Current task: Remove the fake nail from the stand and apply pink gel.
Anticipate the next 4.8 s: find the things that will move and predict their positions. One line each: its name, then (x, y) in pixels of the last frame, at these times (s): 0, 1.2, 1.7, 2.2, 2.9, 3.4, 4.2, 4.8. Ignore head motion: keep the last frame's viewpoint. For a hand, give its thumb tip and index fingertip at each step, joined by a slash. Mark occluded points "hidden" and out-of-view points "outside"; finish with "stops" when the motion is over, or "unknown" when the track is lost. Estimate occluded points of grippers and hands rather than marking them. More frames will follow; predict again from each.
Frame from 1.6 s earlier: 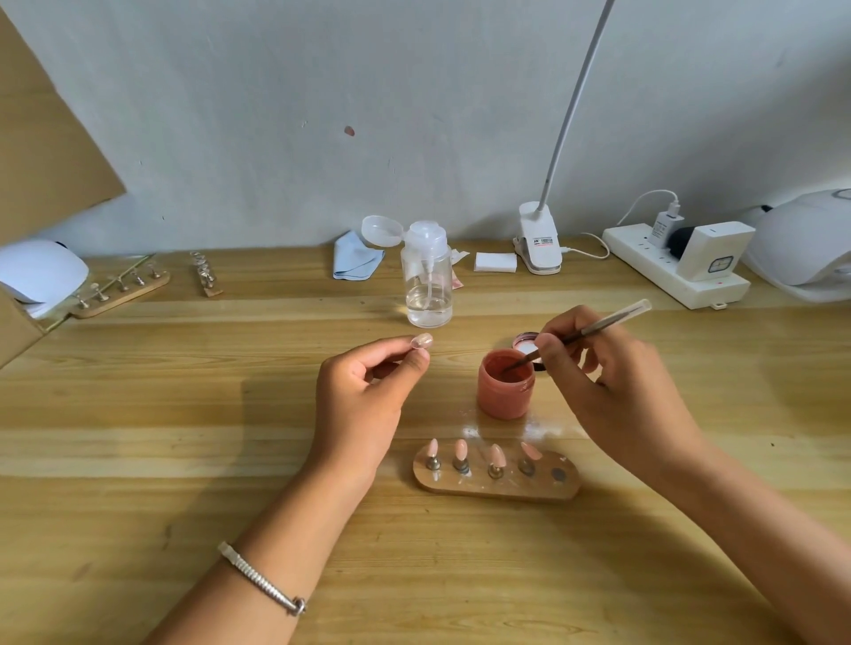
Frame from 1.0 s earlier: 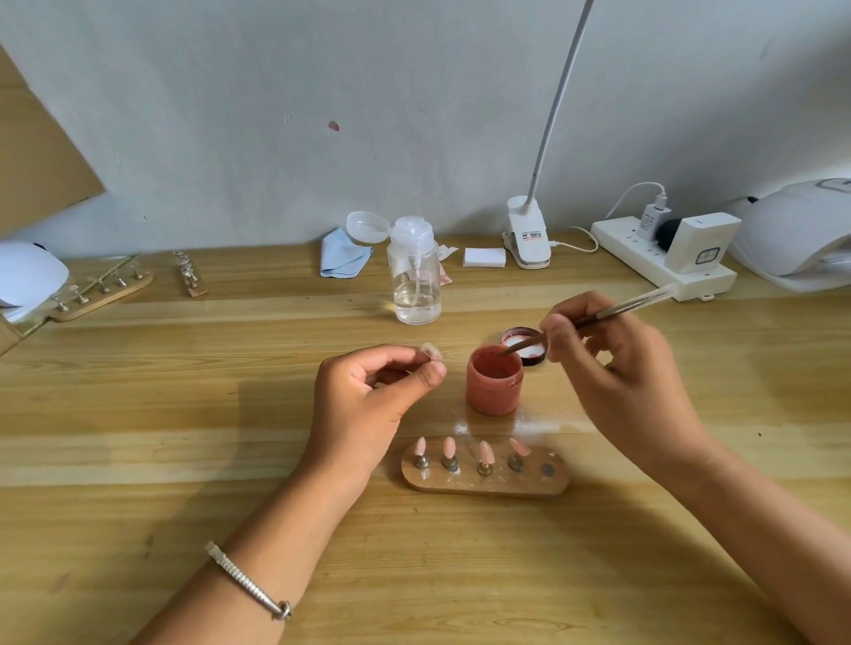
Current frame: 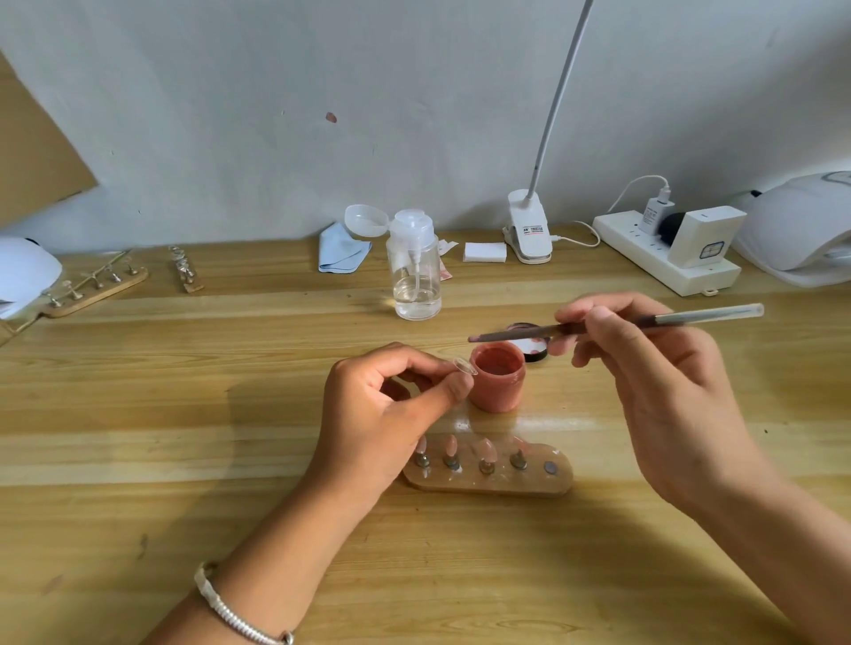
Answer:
nail gel brush: (616, 324) (606, 342) (617, 344) (608, 351) (626, 356) (629, 360) (601, 362) (619, 363)
pink fake nail on metal peg: (464, 366) (465, 364) (460, 364) (464, 366) (457, 364) (456, 366) (451, 357) (447, 352)
left hand: (473, 378)/(460, 376) (471, 374)/(455, 368) (467, 372)/(457, 366) (471, 377)/(458, 367) (465, 379)/(454, 374) (463, 377)/(453, 376) (463, 368)/(459, 355) (457, 359)/(454, 357)
right hand: (593, 313)/(560, 320) (571, 330)/(535, 347) (569, 333)/(548, 356) (568, 337)/(535, 337) (578, 342)/(549, 347) (579, 347)/(551, 360) (555, 351)/(531, 347) (569, 347)/(542, 362)

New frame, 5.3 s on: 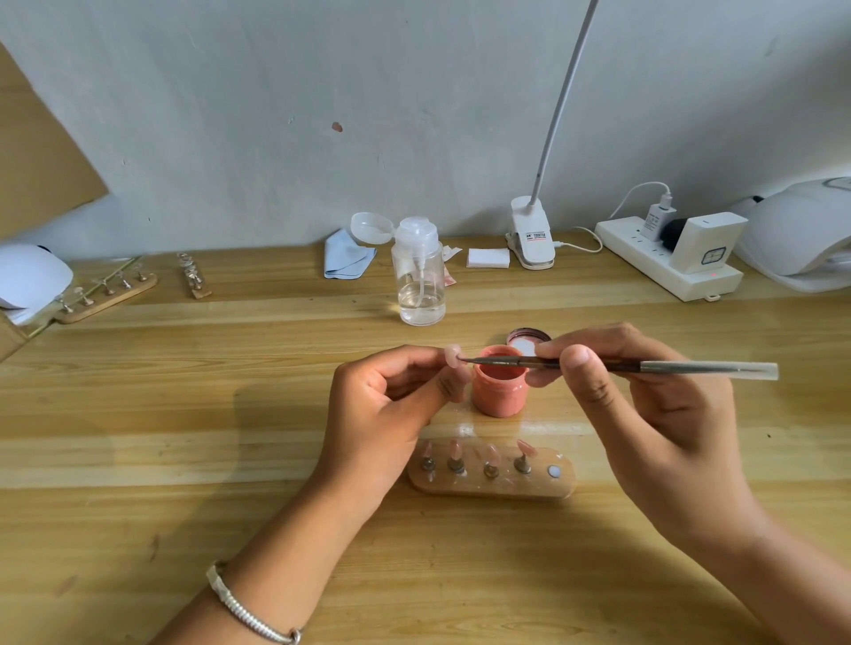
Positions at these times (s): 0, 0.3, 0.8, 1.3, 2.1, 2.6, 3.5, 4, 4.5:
nail gel brush: (618, 366) (624, 361) (639, 340) (564, 340) (626, 318) (604, 345) (608, 349) (609, 353) (607, 362)
left hand: (467, 370)/(468, 364) (465, 367)/(470, 363) (462, 366)/(454, 360) (457, 358)/(454, 354) (463, 379)/(463, 368) stops
right hand: (575, 348)/(544, 352) (580, 345)/(549, 346) (589, 323)/(564, 328) (522, 343)/(524, 358) (608, 298)/(581, 322) (572, 331)/(539, 344) (577, 327)/(542, 348) (570, 333)/(539, 352) (565, 347)/(536, 357)

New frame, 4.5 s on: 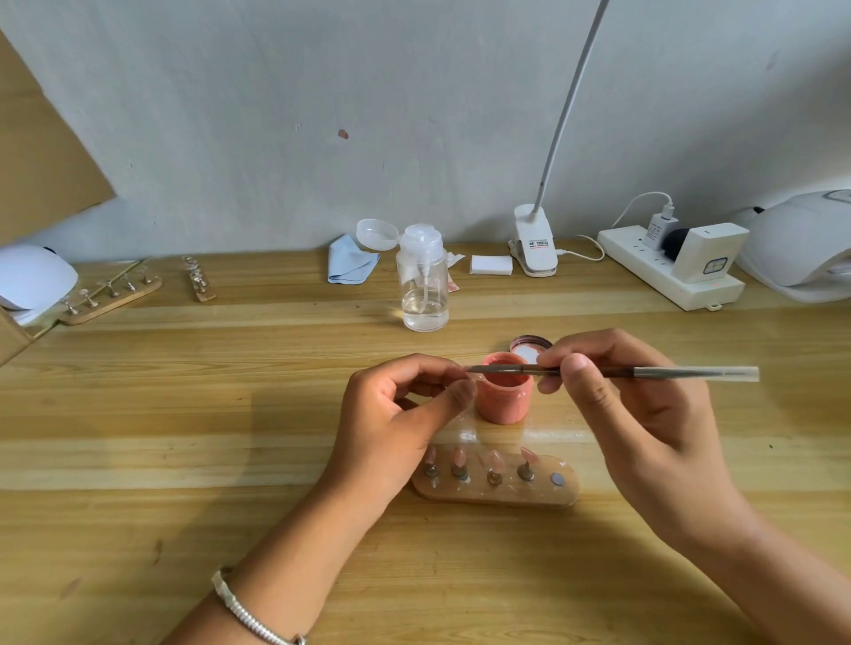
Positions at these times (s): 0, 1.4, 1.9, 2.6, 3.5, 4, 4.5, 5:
nail gel brush: (612, 371) (613, 374) (616, 381) (622, 383) (633, 379) (638, 370) (579, 355) (626, 329)
left hand: (479, 388)/(474, 375) (476, 381)/(475, 366) (476, 383)/(474, 371) (476, 384)/(472, 373) (475, 382)/(472, 372) (472, 376)/(468, 375) (469, 370)/(465, 369) (474, 377)/(472, 369)
right hand: (571, 356)/(542, 365) (572, 356)/(543, 363) (571, 362)/(542, 371) (574, 362)/(548, 370) (588, 356)/(555, 375) (597, 348)/(562, 365) (531, 355)/(524, 373) (589, 313)/(564, 342)

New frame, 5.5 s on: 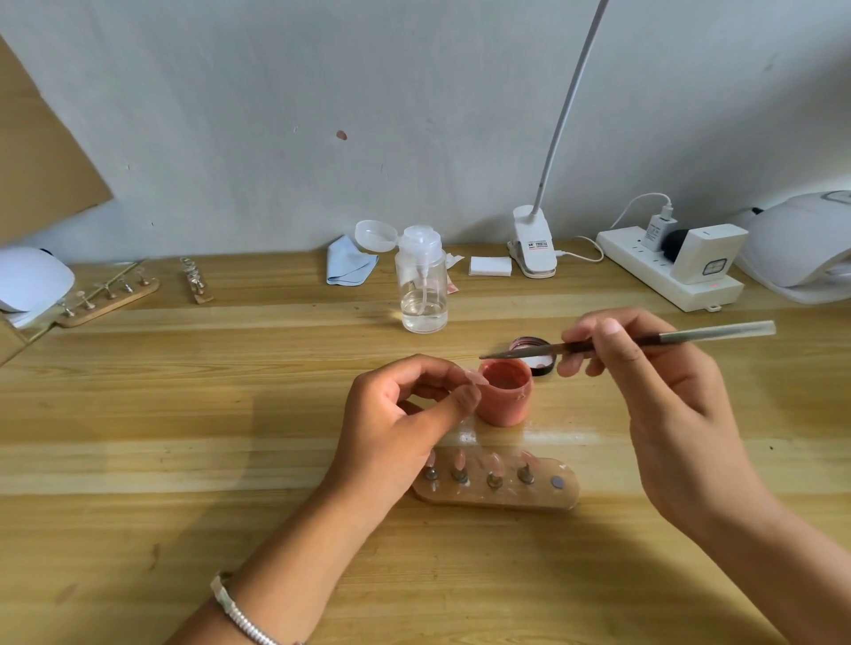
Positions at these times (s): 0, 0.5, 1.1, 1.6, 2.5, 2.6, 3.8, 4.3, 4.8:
nail gel brush: (628, 342) (629, 359) (625, 360) (613, 360) (609, 363) (620, 367) (576, 376) (633, 326) (674, 421)
pink fake nail on metal peg: (475, 378) (474, 378) (471, 376) (467, 375) (464, 374) (462, 374) (502, 408) (551, 357) (594, 451)
left hand: (485, 391)/(477, 384) (481, 392)/(479, 383) (481, 391)/(476, 384) (480, 388)/(475, 381) (480, 382)/(473, 372) (477, 382)/(470, 375) (517, 411)/(462, 373) (484, 393)/(463, 372) (455, 374)/(441, 396)
right hand: (602, 325)/(562, 344) (586, 343)/(560, 366) (588, 340)/(556, 361) (582, 345)/(545, 355) (578, 346)/(542, 357) (582, 349)/(545, 372) (497, 435)/(504, 363) (535, 380)/(554, 321) (584, 473)/(601, 415)

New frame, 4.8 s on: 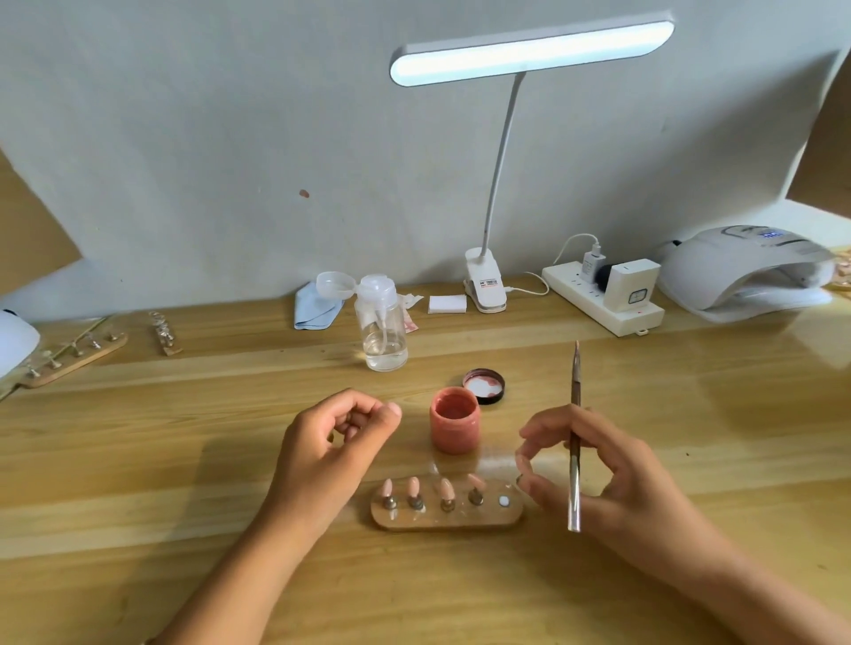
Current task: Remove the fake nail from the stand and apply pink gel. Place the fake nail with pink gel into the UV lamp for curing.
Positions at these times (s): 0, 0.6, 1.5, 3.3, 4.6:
nail gel brush: (576, 436) (560, 450) (475, 415) (459, 408) (459, 408)
pink fake nail on metal peg: (524, 468) (502, 495) (502, 495) (738, 430) (750, 287)
wooden stand with pink nails: (447, 505) (447, 506) (449, 512) (676, 472) (788, 300)
left hand: (402, 409)/(394, 430) (448, 545)/(436, 480) (442, 540)/(439, 482) (692, 485)/(666, 483) (719, 386)/(674, 344)
right hand: (520, 489)/(526, 435) (514, 495)/(505, 446) (465, 419)/(462, 405) (787, 343)/(777, 337) (803, 316)/(812, 300)

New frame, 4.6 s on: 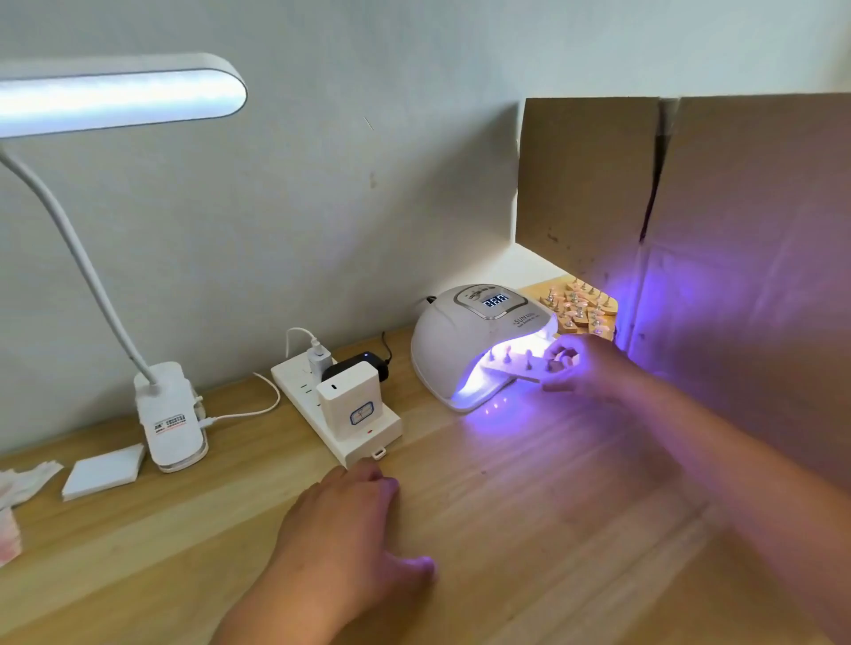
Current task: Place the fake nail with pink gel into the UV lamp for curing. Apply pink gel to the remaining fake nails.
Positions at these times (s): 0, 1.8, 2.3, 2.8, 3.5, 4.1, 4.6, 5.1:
left hand: (446, 552)/(409, 472) (369, 567)/(384, 524) unknown
right hand: (539, 384)/(544, 363) (442, 267)/(426, 258) outside unknown

